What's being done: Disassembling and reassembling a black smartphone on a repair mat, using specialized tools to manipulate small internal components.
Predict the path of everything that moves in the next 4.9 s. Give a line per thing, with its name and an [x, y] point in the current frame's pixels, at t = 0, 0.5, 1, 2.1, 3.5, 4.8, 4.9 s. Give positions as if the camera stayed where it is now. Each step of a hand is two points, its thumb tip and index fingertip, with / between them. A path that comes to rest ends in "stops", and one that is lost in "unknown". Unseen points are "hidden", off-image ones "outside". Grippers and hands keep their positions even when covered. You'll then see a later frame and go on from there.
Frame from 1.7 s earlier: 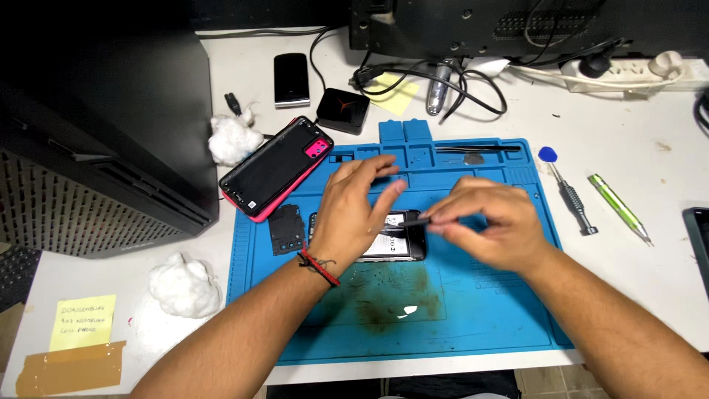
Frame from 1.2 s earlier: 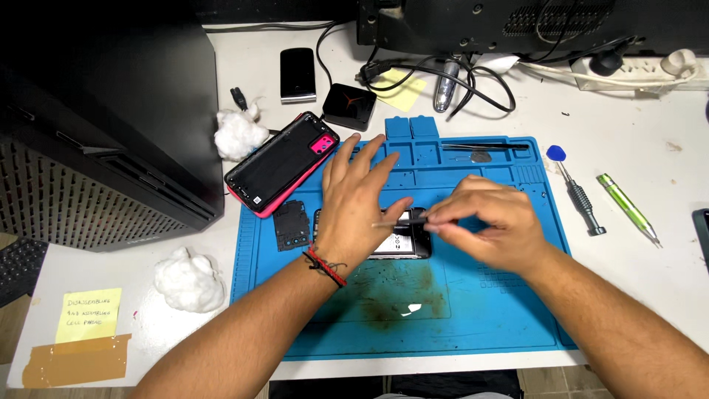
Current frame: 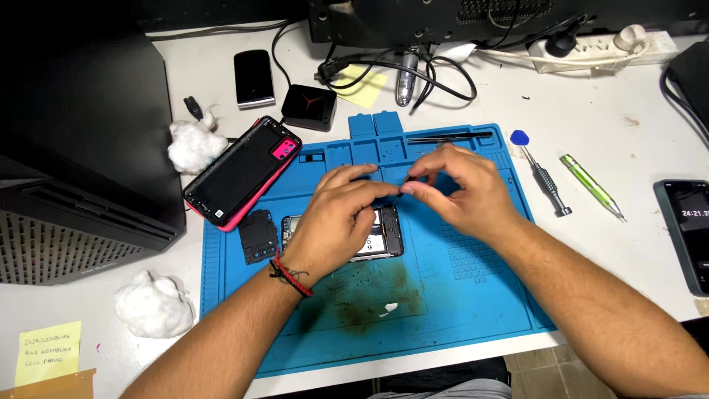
small black precision screwdriver: [403, 186] [401, 189] [399, 189] [392, 191] [388, 196] [380, 190] [378, 189]
left hand: [365, 207]/[395, 194] [365, 208]/[393, 193] [366, 206]/[394, 193] [373, 205]/[390, 190] [369, 208]/[378, 200] [358, 201]/[366, 192] [357, 200]/[366, 191]
right hand: [405, 183]/[411, 174] [402, 185]/[408, 175] [401, 185]/[405, 179] [390, 190]/[399, 182] [397, 188]/[394, 181] [395, 196]/[396, 182] [398, 188]/[399, 181]

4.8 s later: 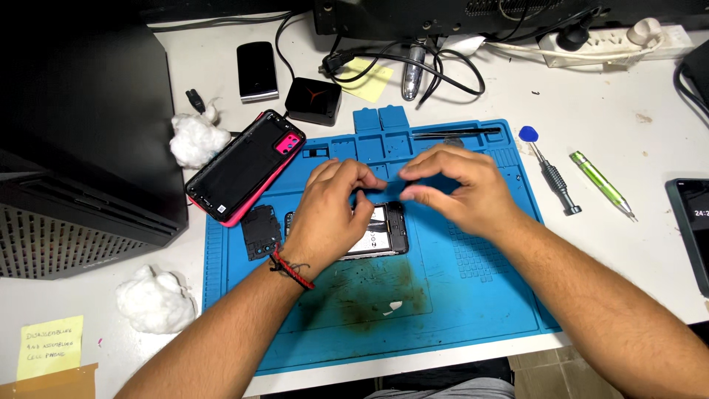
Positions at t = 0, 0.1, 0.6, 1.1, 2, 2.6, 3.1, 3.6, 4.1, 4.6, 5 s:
left hand: [362, 196]/[371, 187] [362, 195]/[371, 186] [362, 195]/[371, 187] [363, 194]/[373, 186] [387, 194]/[389, 185] [386, 193]/[392, 186] [383, 195]/[390, 186] [385, 195]/[391, 186] [383, 197]/[390, 187] [387, 201]/[377, 182] [388, 202]/[373, 178]

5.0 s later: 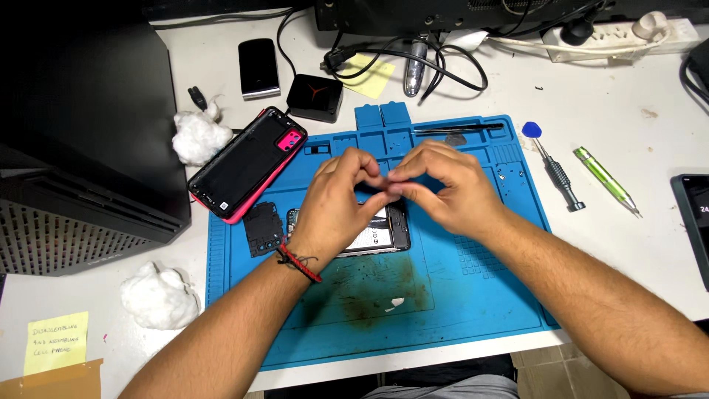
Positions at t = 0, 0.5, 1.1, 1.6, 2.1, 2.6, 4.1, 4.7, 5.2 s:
small black precision screwdriver: [385, 183] [384, 185] [384, 187] [385, 186] [384, 189] [387, 180] [356, 161] [357, 163] [361, 167]
black metal tweezers: [459, 129] [459, 129] [459, 129] [459, 129] [459, 129] [456, 129] [426, 181] [443, 139] [441, 167]
left hand: [390, 200]/[375, 175] [388, 196]/[374, 167] [389, 199]/[376, 165] [389, 197]/[379, 161] [392, 199]/[384, 162] [395, 193]/[393, 182] [369, 168]/[368, 170] [371, 171]/[368, 173] [375, 173]/[375, 171]
right hand: [391, 184]/[392, 179] [390, 184]/[385, 180] [389, 187]/[383, 182] [390, 183]/[383, 178] [391, 188]/[382, 184] [465, 132]/[464, 119] [424, 182]/[420, 180] [446, 140]/[441, 136] [442, 168]/[438, 165]

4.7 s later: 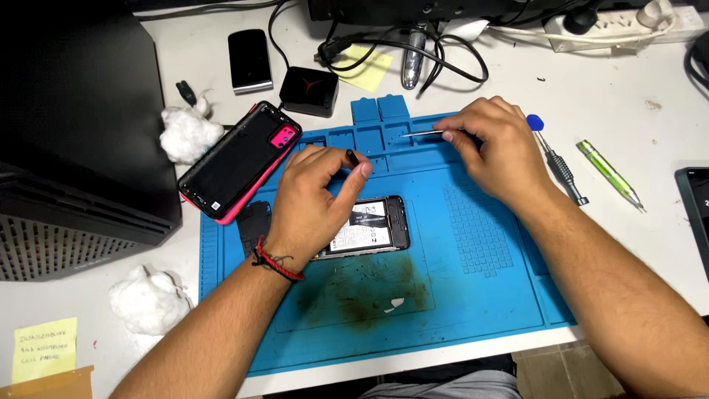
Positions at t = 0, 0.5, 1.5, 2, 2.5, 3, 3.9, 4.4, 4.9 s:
small black precision screwdriver: [352, 158] [356, 163] [367, 170] [367, 171] [368, 171] [367, 172] [356, 184] [355, 248] [364, 284]
black metal tweezers: [441, 132] [440, 161] [432, 175] [432, 176] [432, 175] [434, 174] [435, 171] [430, 208] [423, 226]
left hand: [367, 167]/[364, 169] [371, 169]/[371, 167] [381, 184]/[378, 181] [381, 183]/[378, 181] [383, 184]/[378, 182] [381, 185]/[379, 182] [367, 188]/[369, 180] [413, 231]/[407, 221] [421, 254]/[419, 243]
right hand: [445, 132]/[439, 128] [441, 162]/[437, 159] [442, 177]/[429, 174] [440, 179]/[428, 175] [436, 179]/[425, 175] [440, 174]/[429, 171] [440, 175]/[437, 167] [426, 220]/[425, 204] [427, 229]/[416, 217]

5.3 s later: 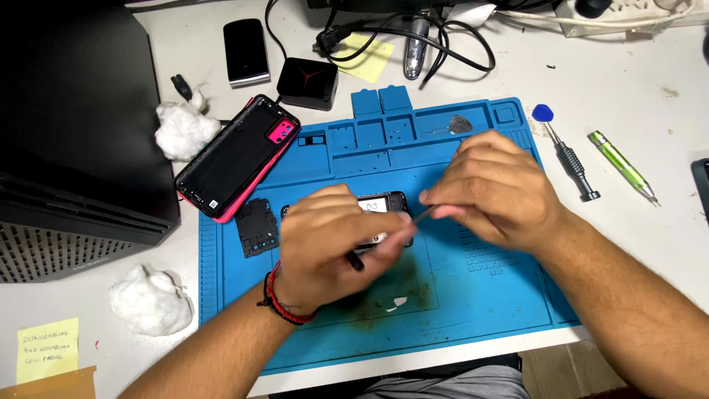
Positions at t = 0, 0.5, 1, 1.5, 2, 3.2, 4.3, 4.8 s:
small black precision screwdriver: [354, 260] [320, 175] [324, 171] [335, 174] [345, 173] [350, 177] stops
black metal tweezers: [432, 208] [469, 117] [482, 103] [485, 113] [445, 136] [441, 141] [439, 142] [427, 158]
left hand: [413, 230]/[406, 229] [351, 161]/[354, 168] [352, 155]/[329, 196] [354, 157]/[331, 196] [363, 168]/[337, 197] [366, 169]/[340, 201] stops
right hand: [431, 215]/[428, 200] [475, 126]/[469, 114] [480, 106]/[490, 82] [461, 132]/[459, 131] [423, 155]/[429, 152] [413, 166]/[420, 160] [410, 168]/[419, 160] [406, 181]/[413, 169]

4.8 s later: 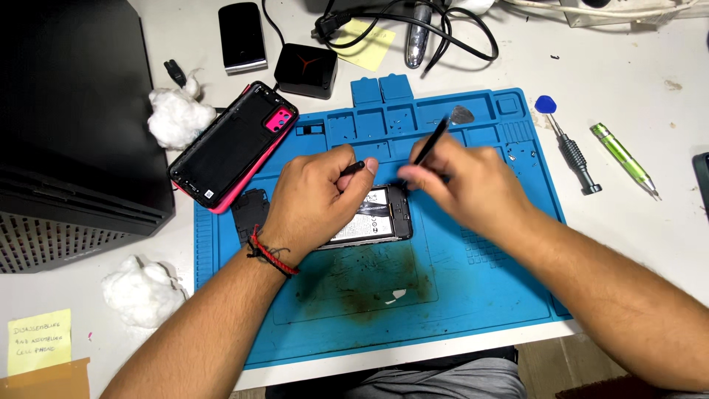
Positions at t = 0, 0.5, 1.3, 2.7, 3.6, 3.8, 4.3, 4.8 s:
small black precision screwdriver: [352, 168] [350, 161] [389, 173] [470, 112] [445, 139] [430, 147] stops
black metal tweezers: [428, 149] [460, 106] [458, 105] [444, 104] [444, 104] [444, 104] [459, 92] [449, 133]
left hand: [366, 161]/[341, 192] [361, 166]/[340, 186] [388, 174]/[391, 162] [355, 143]/[347, 171] [354, 142]/[343, 172] [358, 146]/[346, 173] [377, 175]/[374, 177] [377, 191]/[381, 187]
right hand: [407, 172]/[414, 160] [437, 121]/[438, 116] [464, 112]/[463, 96] [469, 117]/[472, 107] [446, 146]/[448, 135] [451, 136]/[454, 118] [463, 99]/[465, 93] [448, 127]/[444, 133]

